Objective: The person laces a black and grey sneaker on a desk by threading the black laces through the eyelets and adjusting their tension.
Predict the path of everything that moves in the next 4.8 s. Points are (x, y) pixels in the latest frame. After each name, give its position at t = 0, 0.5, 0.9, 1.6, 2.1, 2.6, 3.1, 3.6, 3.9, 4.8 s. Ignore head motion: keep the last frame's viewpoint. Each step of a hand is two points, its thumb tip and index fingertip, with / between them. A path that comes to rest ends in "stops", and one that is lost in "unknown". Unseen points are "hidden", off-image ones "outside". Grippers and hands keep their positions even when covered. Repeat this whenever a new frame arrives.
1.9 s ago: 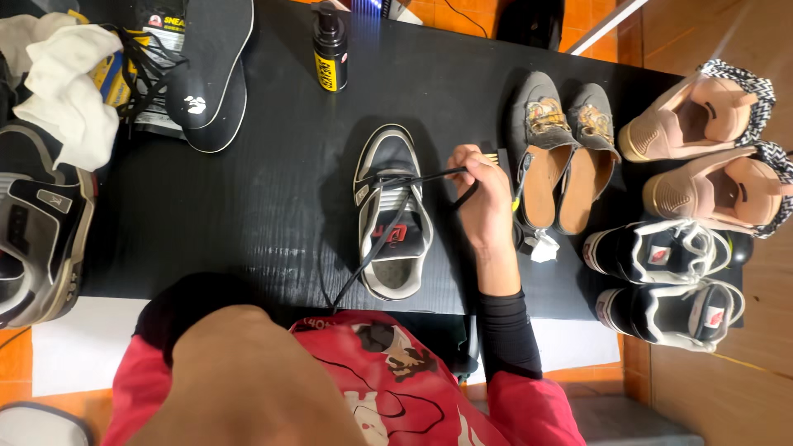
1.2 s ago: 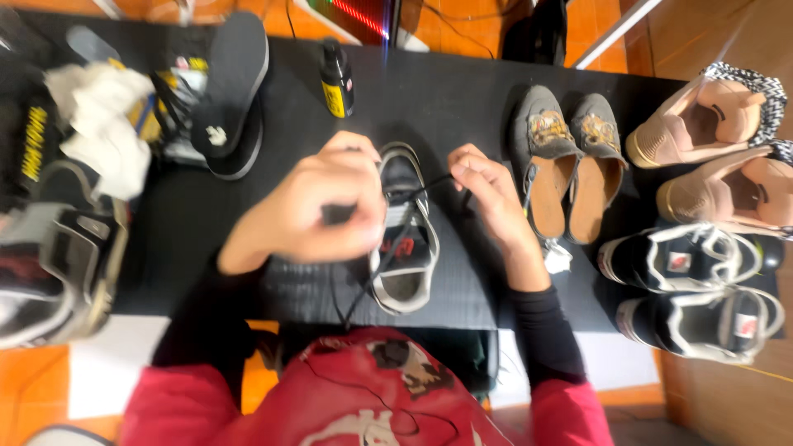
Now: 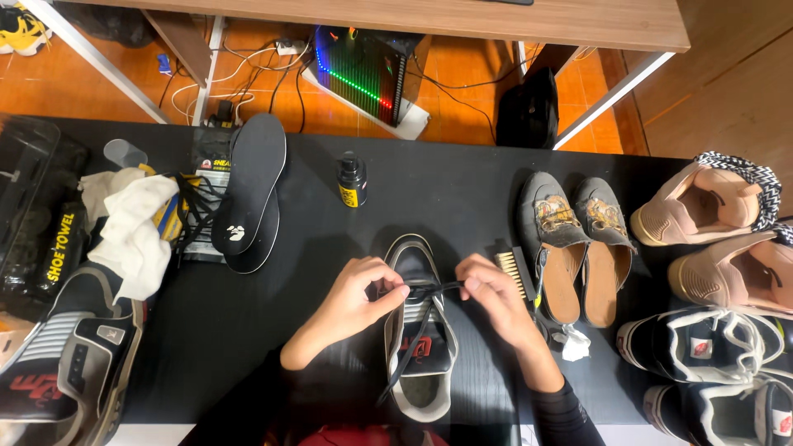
right hand: (467, 280)/(466, 294) (439, 290)/(438, 294) (430, 298)/(433, 296) (434, 290)/(433, 299) stops

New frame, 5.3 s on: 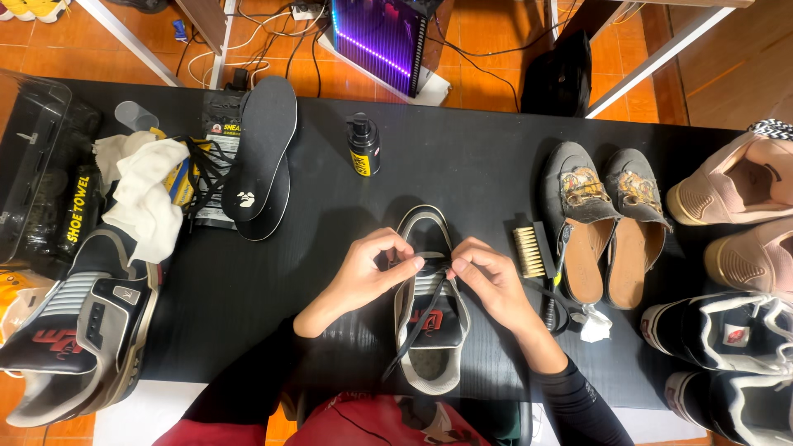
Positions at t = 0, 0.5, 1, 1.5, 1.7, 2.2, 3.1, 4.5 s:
black shoelace: (440, 271) (440, 272) (439, 273) (437, 285) (437, 287) (439, 288) (436, 295) (436, 299)
right hand: (456, 264)/(451, 279) (455, 265)/(451, 281) (455, 265)/(453, 279) (466, 292)/(477, 295) (468, 300)/(474, 300) (473, 292)/(481, 299) (450, 300)/(453, 292) (459, 310)/(447, 298)

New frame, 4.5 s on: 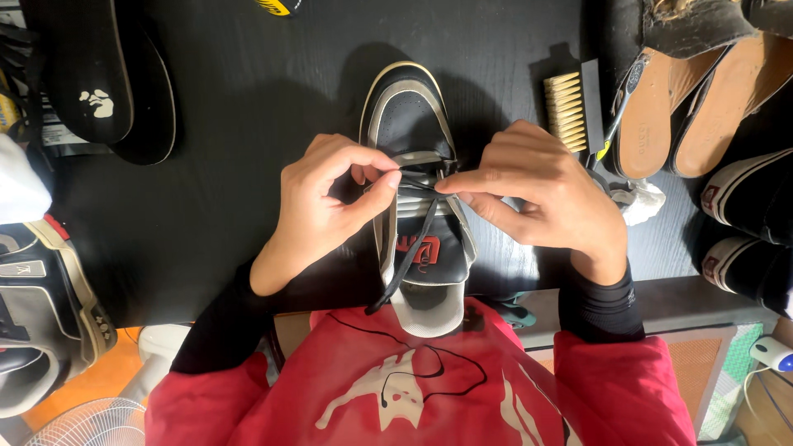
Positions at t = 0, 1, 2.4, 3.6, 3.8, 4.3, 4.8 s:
black and grey sneaker: (419, 201) (419, 201) (427, 211) (432, 209) (433, 211) (437, 209) (429, 197)
black shoelace: (429, 190) (431, 191) (451, 187) (453, 194) (452, 194) (450, 186) (445, 187)
left hand: (398, 175)/(388, 167) (387, 194)/(374, 187) (400, 215)/(392, 173) (398, 172)/(398, 171) (393, 167)/(404, 165) (413, 187)/(403, 180) (401, 177)/(389, 170)
right hand: (466, 201)/(446, 190) (475, 209)/(455, 196) (512, 170)/(524, 188) (474, 205)/(474, 198) (464, 207)/(469, 193) (464, 198)/(470, 187) (465, 205)/(472, 191)

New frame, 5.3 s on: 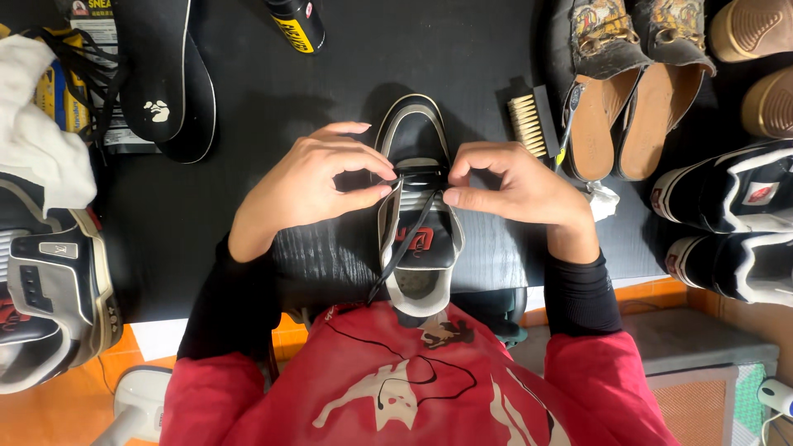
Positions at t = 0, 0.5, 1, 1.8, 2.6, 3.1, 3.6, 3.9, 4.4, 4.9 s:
black and grey sneaker: (418, 206) (419, 205) (423, 203) (434, 207) (432, 217) (425, 212) stops
black shoelace: (428, 185) (433, 175) (439, 172) (458, 181) (437, 216) (435, 193) (441, 197) (447, 183) (452, 184) (455, 193)
left hand: (388, 190)/(387, 176) (397, 183)/(381, 183) (409, 201)/(399, 175) (418, 212)/(416, 145) (423, 214)/(415, 136) (416, 204)/(414, 161) (412, 200)/(410, 188) (419, 219)/(409, 182) (415, 212)/(409, 184) (414, 210)/(425, 181)
right hand: (449, 199)/(459, 190) (465, 177)/(470, 189) (477, 159)/(480, 180) (468, 150)/(468, 141) (418, 191)/(429, 179) (438, 183)/(433, 163) (457, 196)/(475, 197) (467, 182)/(470, 200) (494, 189)/(496, 202) (498, 204)/(493, 228)

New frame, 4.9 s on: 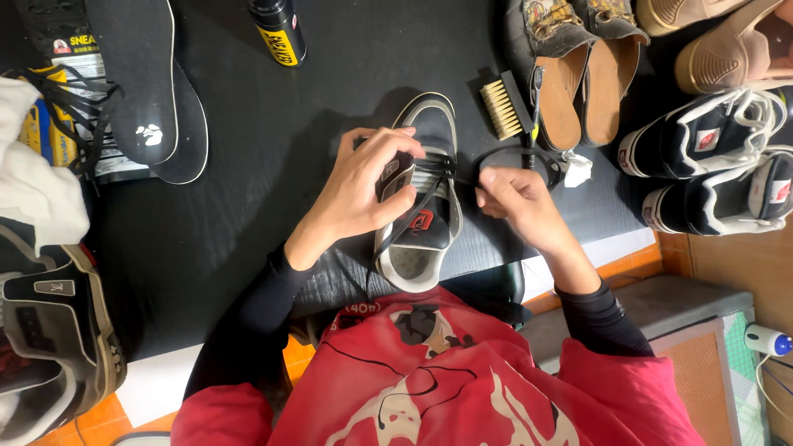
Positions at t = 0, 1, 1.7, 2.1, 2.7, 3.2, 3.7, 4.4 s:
black and grey sneaker: (419, 195) (411, 190) (409, 188) (412, 188) (402, 189) (400, 192) stops
black shoelace: (442, 173) (423, 163) (416, 151) (414, 156) (390, 177) (401, 175) (399, 176) (398, 167)
left hand: (409, 187)/(416, 157) (401, 163)/(397, 155) (384, 146)/(389, 142) (389, 169)/(382, 138) (382, 189)/(372, 182) (391, 210)/(375, 191) stops
right hand: (483, 175)/(482, 200) (439, 160)/(439, 156) (440, 130)/(439, 137) (426, 163)/(428, 135) (407, 167)/(412, 160) (382, 157)/(396, 146) (377, 162)/(395, 148) (385, 148)/(390, 149)

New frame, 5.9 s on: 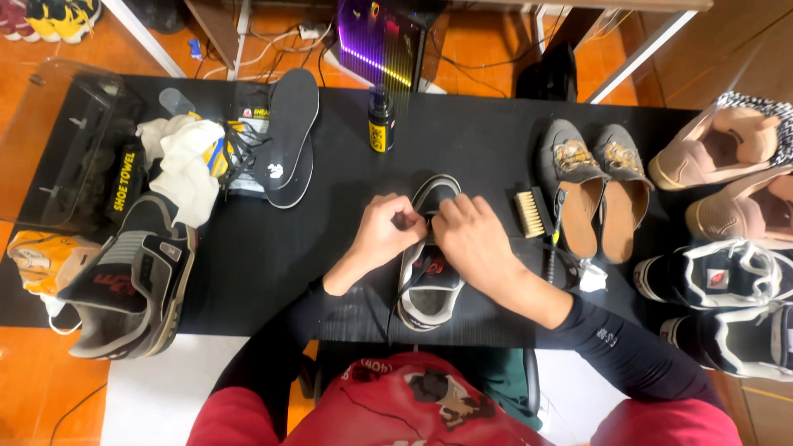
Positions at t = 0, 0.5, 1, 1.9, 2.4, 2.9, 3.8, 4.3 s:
black and grey sneaker: (431, 254) (432, 249) (435, 253) (443, 245) (449, 246) (445, 251) stops
black shoelace: (428, 238) (431, 227) (448, 234) (454, 239) (458, 237) (456, 241) (452, 231) (444, 233)
left hand: (423, 227)/(413, 224) (428, 254)/(420, 218) (428, 269)/(420, 223) (445, 261)/(442, 226) (454, 254)/(447, 239) (442, 252)/(441, 240) (392, 223)/(385, 241) (392, 239)/(388, 226)
right hand: (445, 236)/(448, 233) (441, 230)/(442, 218) (455, 222)/(466, 212) (469, 244)/(468, 235) (480, 260)/(480, 245) (468, 267)/(477, 260) (489, 276)/(486, 275) (506, 314)/(501, 317)

